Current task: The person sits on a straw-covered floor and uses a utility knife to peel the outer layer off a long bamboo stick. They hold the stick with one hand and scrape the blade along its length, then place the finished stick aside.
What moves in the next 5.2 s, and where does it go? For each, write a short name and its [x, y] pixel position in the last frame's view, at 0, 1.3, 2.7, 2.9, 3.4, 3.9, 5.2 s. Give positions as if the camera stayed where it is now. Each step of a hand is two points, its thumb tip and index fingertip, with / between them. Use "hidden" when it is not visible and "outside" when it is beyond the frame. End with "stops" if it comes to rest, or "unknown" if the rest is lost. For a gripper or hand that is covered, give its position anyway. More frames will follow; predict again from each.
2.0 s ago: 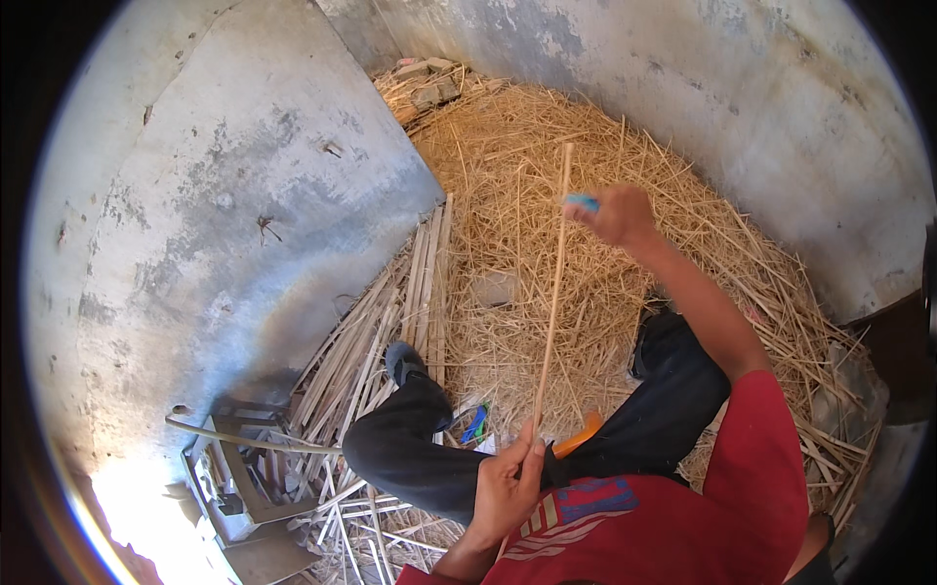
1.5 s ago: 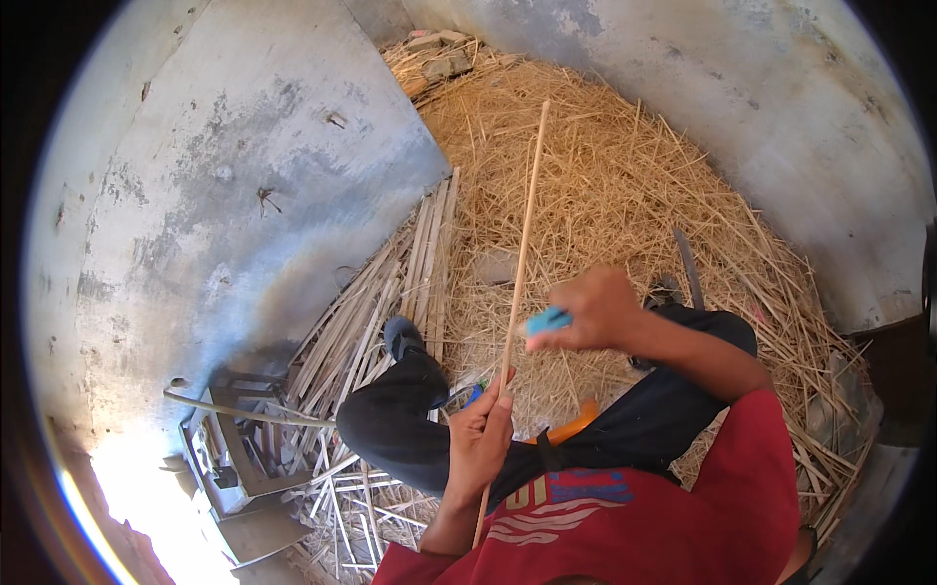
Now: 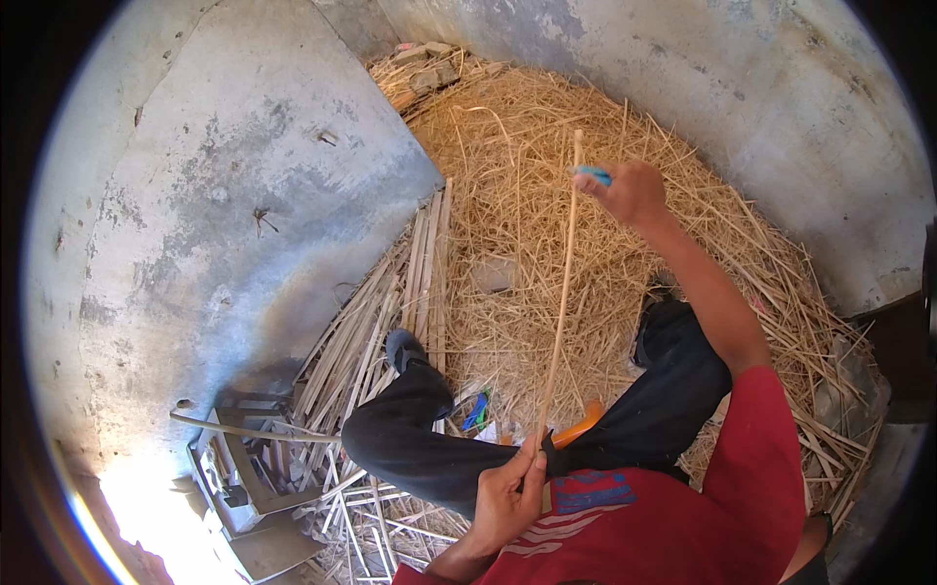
long bamboo stick: [561, 331] [503, 349] [505, 311] [509, 314] [508, 311] [504, 315] [558, 352]
blue utility knife: [594, 175] [663, 158] [533, 309] [532, 335] [530, 328] [523, 320] [635, 143]
left hand: [538, 459]/[537, 429] [492, 470]/[494, 448] [495, 388]/[518, 381] [504, 387]/[526, 377] [513, 395]/[520, 377] [509, 398]/[502, 370] [525, 481]/[522, 461]
right hand: [573, 188]/[608, 196] [652, 159]/[664, 163] [517, 339]/[555, 306] [522, 344]/[563, 308] [520, 331]/[564, 295] [512, 328]/[551, 296] [637, 145]/[658, 163]

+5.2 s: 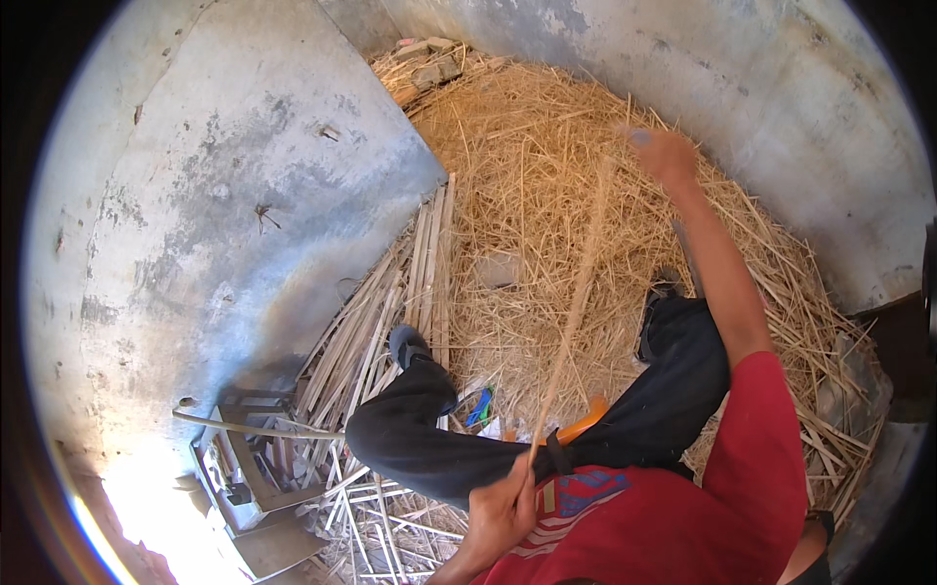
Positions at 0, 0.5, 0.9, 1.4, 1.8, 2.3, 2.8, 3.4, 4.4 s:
long bamboo stick: [564, 348] [494, 312] [526, 302] [533, 311] [569, 329] [583, 377] [530, 334] [551, 356] [538, 319]
blue utility knife: [640, 137] [573, 237] [550, 295] [560, 252] [605, 167] [586, 189] [566, 211] [597, 181] hidden
left hand: [531, 478]/[528, 457] [484, 391]/[509, 387] [507, 378]/[527, 389] [513, 388]/[532, 400] [534, 429]/[554, 444] [516, 470]/[532, 483] [503, 439]/[523, 452] [515, 452]/[533, 464] [512, 416]/[525, 427]
right hand: [643, 139]/[663, 158] [560, 247]/[599, 244] [536, 328]/[573, 291] [538, 298]/[576, 265] [586, 186]/[614, 184] [655, 129]/[678, 152] [559, 222]/[583, 213] [588, 193]/[614, 178] [697, 337]/[707, 336]

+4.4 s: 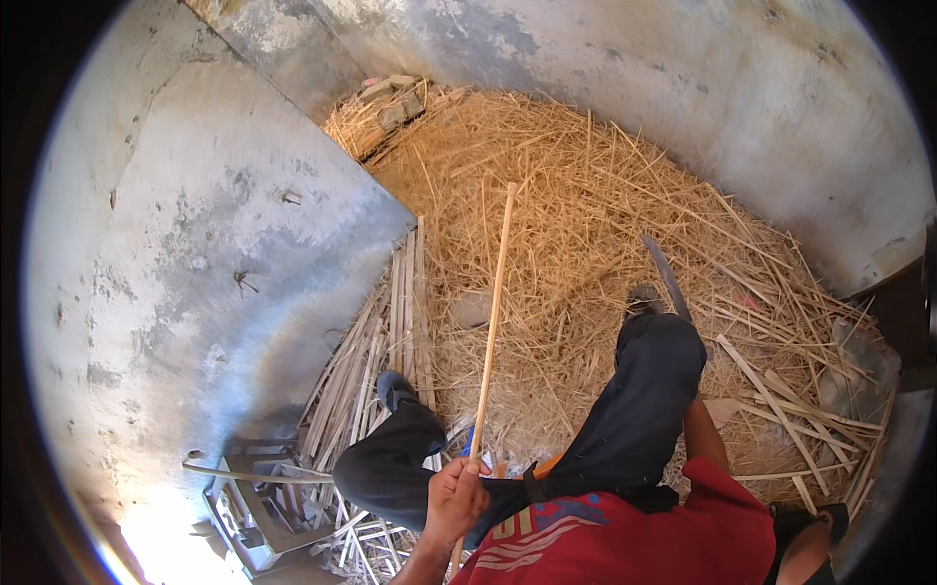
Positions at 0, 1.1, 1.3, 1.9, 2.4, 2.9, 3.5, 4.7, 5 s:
long bamboo stick: [488, 373] [321, 436] [333, 421] [333, 402] [361, 379] [311, 395] [326, 366] [333, 342] [334, 346]
long machete: [671, 285] [671, 285] [625, 297] [590, 303] [597, 290] [595, 316] [545, 247] [400, 371] [399, 366]
left hand: [469, 465]/[484, 475] [376, 385]/[371, 390] [380, 383]/[375, 387] [370, 381]/[366, 381] [398, 361]/[386, 363] [345, 362]/[336, 373] [369, 357]/[367, 355] [382, 340]/[381, 339] [382, 342]/[380, 340]
right hand: [681, 350]/[692, 348] [687, 359]/[698, 352] [694, 375]/[705, 367] [699, 386]/[710, 380] [700, 384]/[711, 378] [720, 344]/[732, 336] [602, 296]/[607, 284] [515, 385]/[519, 379] [514, 385]/[519, 378]

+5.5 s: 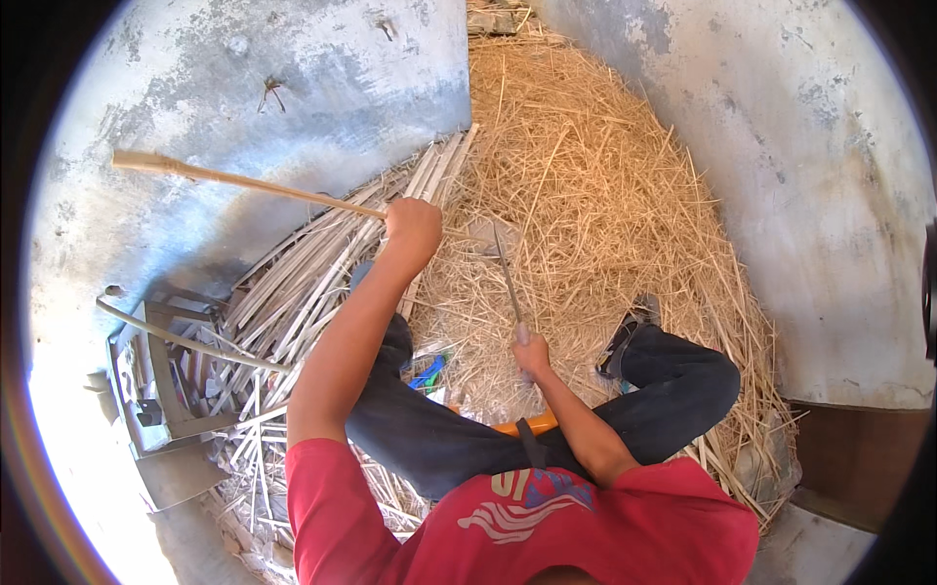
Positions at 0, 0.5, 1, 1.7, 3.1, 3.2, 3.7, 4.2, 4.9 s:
long bamboo stick: [360, 211] [379, 203] [382, 192] [368, 196] [354, 204] [359, 199] [350, 206] [336, 219] [336, 217]
long machete: [511, 291] [510, 298] [511, 301] [511, 311] [515, 302] [514, 276] [511, 278] [508, 302] [519, 269]
left hand: [427, 225]/[426, 225] [436, 223]/[433, 221] [435, 221]/[435, 218] [426, 224]/[426, 219] [416, 222]/[416, 220] [417, 220]/[416, 219] [410, 224]/[410, 222] [396, 230]/[396, 225] [395, 231]/[394, 225]

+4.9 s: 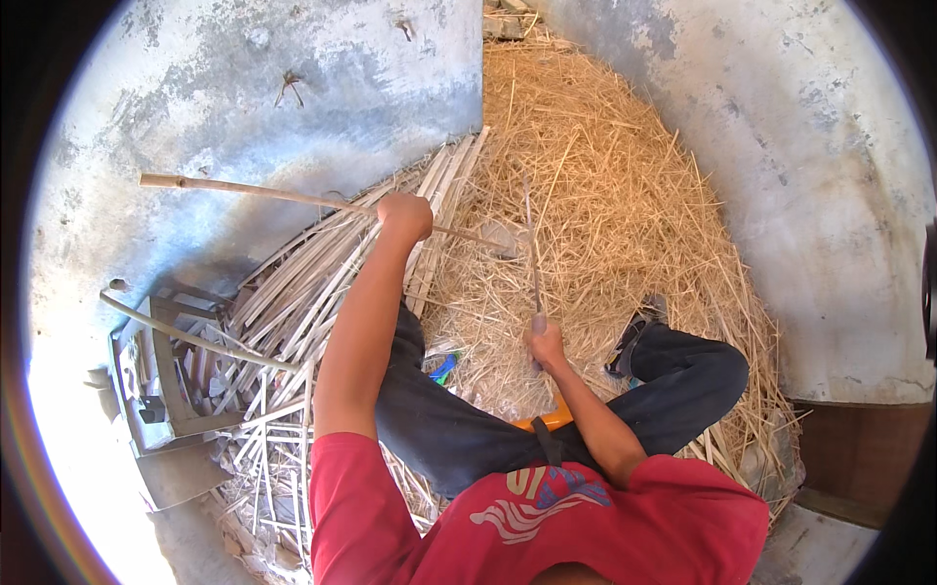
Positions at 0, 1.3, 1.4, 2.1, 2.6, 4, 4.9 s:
long bamboo stick: [356, 209] [375, 190] [370, 196] [386, 186] [389, 187] [407, 149] [395, 159]
long machete: [534, 266] [533, 306] [533, 304] [543, 287] [544, 289] [531, 269] [533, 267]
left hand: [416, 225]/[414, 218] [426, 215]/[425, 211] [425, 213]/[424, 210] [445, 204]/[443, 201] [448, 214]/[445, 209] [458, 181]/[454, 188] [444, 186]/[441, 190]
right hand: [527, 334]/[527, 335] [524, 354]/[526, 358] [525, 356]/[527, 361] [539, 340]/[542, 344] [539, 340]/[542, 345] [524, 318]/[528, 322] [525, 327]/[527, 331]

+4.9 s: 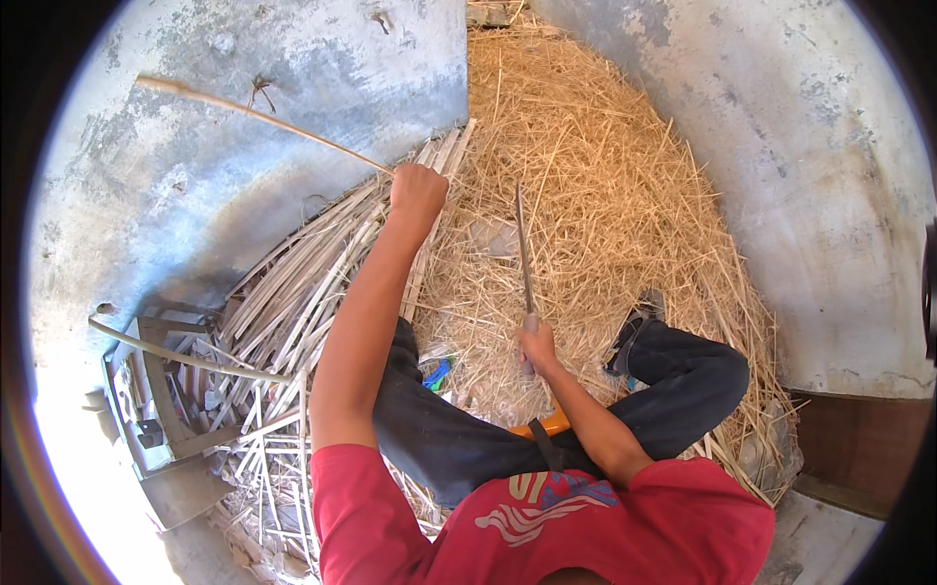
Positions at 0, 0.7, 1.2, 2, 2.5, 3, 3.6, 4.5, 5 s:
long bamboo stick: [375, 165] [386, 158] [377, 158] [364, 208] [372, 202] [339, 227] [342, 219] [365, 224] [272, 219]
long machete: [526, 269] [532, 244] [532, 246] [490, 277] [503, 288] [514, 271] [523, 261] [777, 269] hidden
left hand: [428, 192]/[425, 196] [439, 186]/[436, 192] [430, 184]/[427, 190] [431, 221]/[427, 225] [440, 219]/[439, 220] [406, 229]/[404, 229] [405, 225]/[406, 225] [397, 225]/[378, 225] [286, 205]/[289, 212]
right hand: [519, 331]/[521, 335] [521, 317]/[522, 322] [525, 314]/[529, 318] [491, 323]/[493, 325] [507, 341]/[509, 339] [515, 333]/[520, 332] [520, 320]/[523, 324] [750, 316]/[758, 310] [691, 398]/[696, 408]

